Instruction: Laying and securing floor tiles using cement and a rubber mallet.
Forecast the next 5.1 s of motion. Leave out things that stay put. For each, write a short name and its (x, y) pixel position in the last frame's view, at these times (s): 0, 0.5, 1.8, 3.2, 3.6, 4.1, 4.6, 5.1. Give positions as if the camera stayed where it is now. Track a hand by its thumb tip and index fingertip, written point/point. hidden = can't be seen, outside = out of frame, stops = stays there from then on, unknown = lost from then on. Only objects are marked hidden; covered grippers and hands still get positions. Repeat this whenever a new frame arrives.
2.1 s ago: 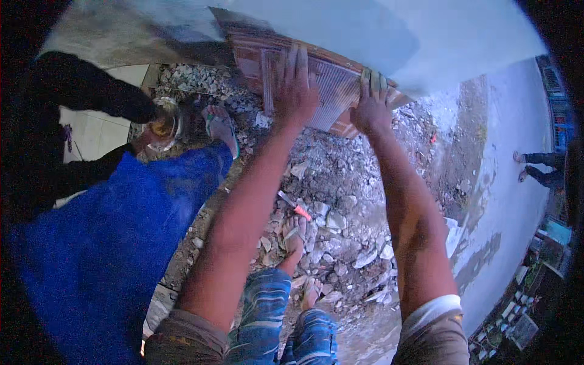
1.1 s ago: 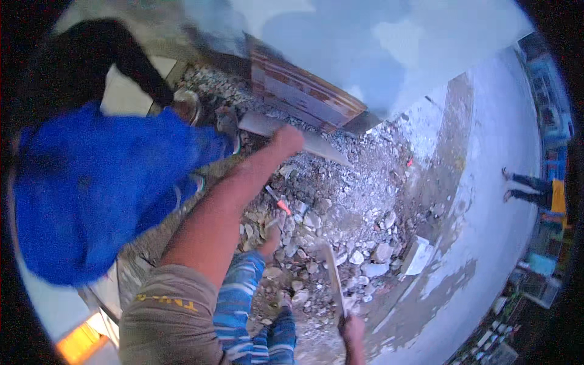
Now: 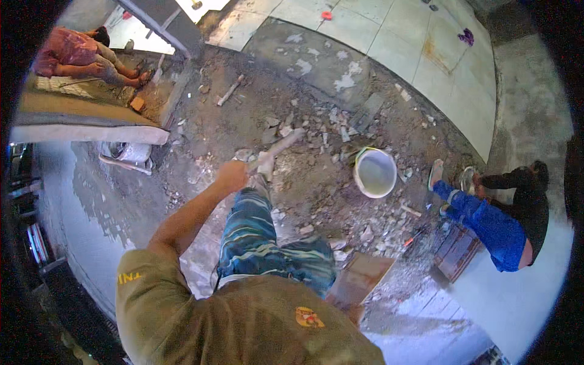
white square floor tile: (360, 278) (322, 139) (292, 101) (277, 41) (281, 48) stops
white square floor tile: (272, 153) (200, 133) (204, 96) (185, 117) (184, 116) (186, 110) (208, 78) (286, 79)
left hand: (248, 177)/(245, 174) (199, 131)/(196, 134) (187, 90)/(186, 94) (168, 112)/(170, 115) (169, 109)/(171, 113) (172, 103)/(175, 107) (205, 91)/(204, 87) (265, 81)/(267, 80)
right hand: (356, 298)/(360, 300) (339, 174)/(346, 174) (300, 123)/(302, 125) (274, 55)/(279, 54) (274, 63)/(276, 64) (252, 76)/(255, 82) (203, 71)/(211, 75) (270, 71)/(276, 77)

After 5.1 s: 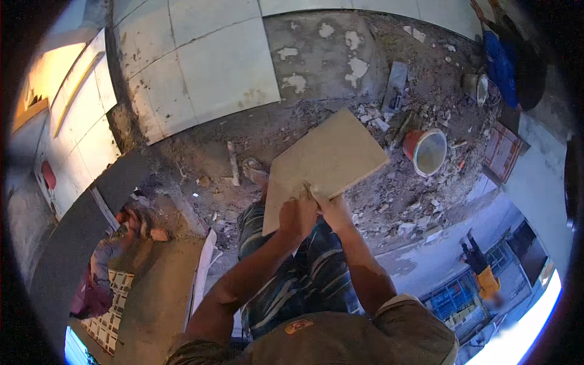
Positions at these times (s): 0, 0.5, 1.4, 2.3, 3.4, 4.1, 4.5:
white square floor tile: (319, 166) (340, 161) (319, 66) (317, 59) (306, 48) stops
left hand: (311, 206)/(306, 195) (341, 195)/(341, 190) (217, 90)/(190, 72) (214, 85)/(186, 70) (203, 78)/(179, 71) (220, 70)/(183, 69) (218, 71)/(183, 71)
right hand: (311, 201)/(315, 186) (374, 209)/(382, 192) (346, 97)/(343, 85) (330, 82)/(321, 82) (319, 49)/(336, 35) (195, 45)/(194, 25) (157, 47)/(147, 27)

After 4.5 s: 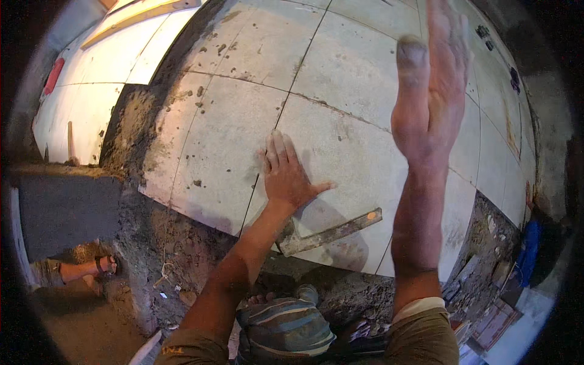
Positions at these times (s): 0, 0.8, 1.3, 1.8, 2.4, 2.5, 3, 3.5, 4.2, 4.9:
L-shaped metal try square: (327, 235) (327, 235) (309, 256) (241, 286) stops
left hand: (332, 185)/(284, 139) (332, 184)/(288, 137) (328, 181)/(287, 137) (326, 181)/(284, 138) (322, 187)/(280, 144) (325, 187)/(285, 142) (310, 181)/(288, 143) (296, 201)/(285, 154) (329, 217)/(315, 164) (348, 211)/(335, 152)
right hand: (377, 57)/(414, 6) (359, 151)/(386, 128) (283, 267)/(286, 248) (423, 193)/(431, 194) (402, 136)/(421, 119) (369, 153)/(391, 139) (326, 166)/(344, 143) (316, 192)/(333, 166) (373, 170)/(402, 147) (344, 151)/(365, 128)

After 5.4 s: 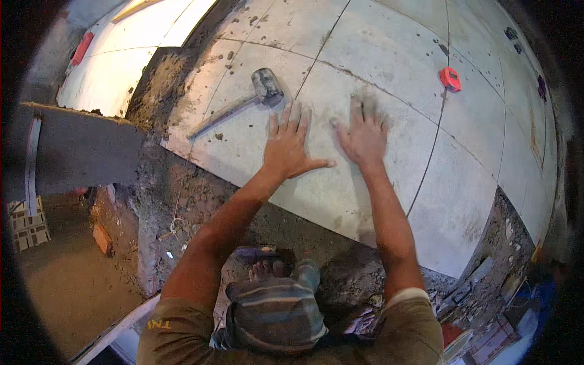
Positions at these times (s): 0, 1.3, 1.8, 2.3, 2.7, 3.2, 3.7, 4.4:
rubber mallet: (250, 99) (250, 99) (250, 99) (383, 137) (379, 111) (344, 106) (342, 134) (378, 143)
left hand: (332, 165)/(305, 108) (317, 164)/(290, 135) (245, 125)/(232, 106) (314, 149)/(307, 132) (317, 147)/(285, 116) (316, 146)/(280, 114) (317, 156)/(277, 127) (327, 168)/(284, 138)
right hand: (340, 123)/(361, 96) (340, 147)/(360, 122) (306, 197)/(324, 169) (341, 186)/(351, 173) (367, 167)/(360, 167) (351, 152)/(350, 156) (347, 189)/(350, 183) (365, 197)/(368, 195)

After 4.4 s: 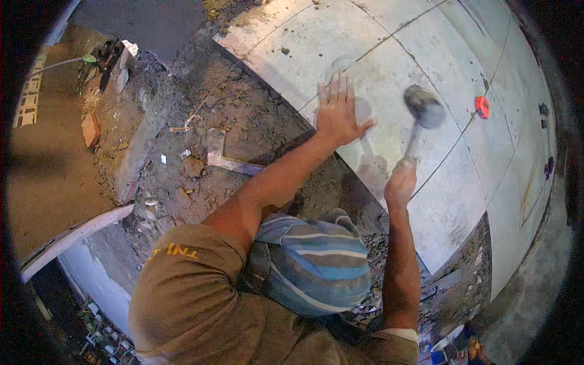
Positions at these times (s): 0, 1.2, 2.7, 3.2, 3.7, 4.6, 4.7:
rubber mallet: (419, 123) (417, 80) (398, 95) (423, 169) (431, 178) (414, 75) (415, 79)
left hand: (375, 122)/(349, 80) (389, 135)/(387, 82) (373, 123)/(366, 70) (383, 146)/(377, 93) (383, 154)/(384, 95) stops
right hand: (397, 160)/(396, 161) (426, 137)/(421, 141) (414, 138)/(411, 143) (414, 197)/(414, 193) (415, 209)/(407, 209) (414, 120)/(414, 124) (414, 119)/(413, 124)

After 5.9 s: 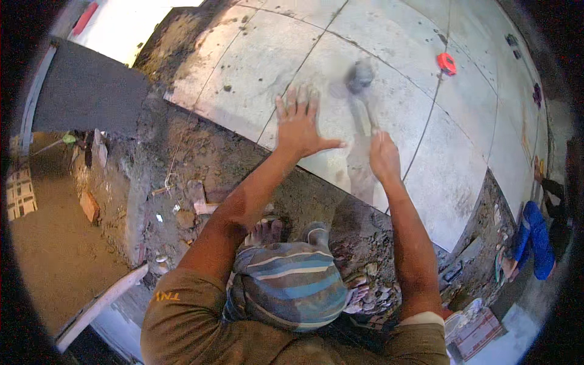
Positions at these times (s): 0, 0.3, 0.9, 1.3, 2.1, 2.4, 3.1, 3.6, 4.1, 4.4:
rubber mallet: (364, 91) (380, 92) (400, 152) (433, 129) (407, 160) (424, 131) (395, 82) (374, 103) (375, 102) (379, 80)
left hand: (343, 144)/(314, 89) (346, 145)/(323, 94) (361, 170)/(377, 121) (355, 169)/(388, 118) (354, 167)/(384, 119) (355, 167)/(388, 116) (330, 124)/(297, 85) (330, 126)/(294, 87) (328, 121)/(298, 86) (342, 132)/(319, 79)
right hand: (383, 134)/(380, 137) (389, 141)/(388, 145) (409, 191)/(413, 193) (426, 167)/(425, 170) (411, 205)/(409, 206) (423, 170)/(422, 176) (393, 129)/(389, 129) (380, 158)/(381, 160) (384, 152)/(383, 155) (384, 128)/(384, 130)

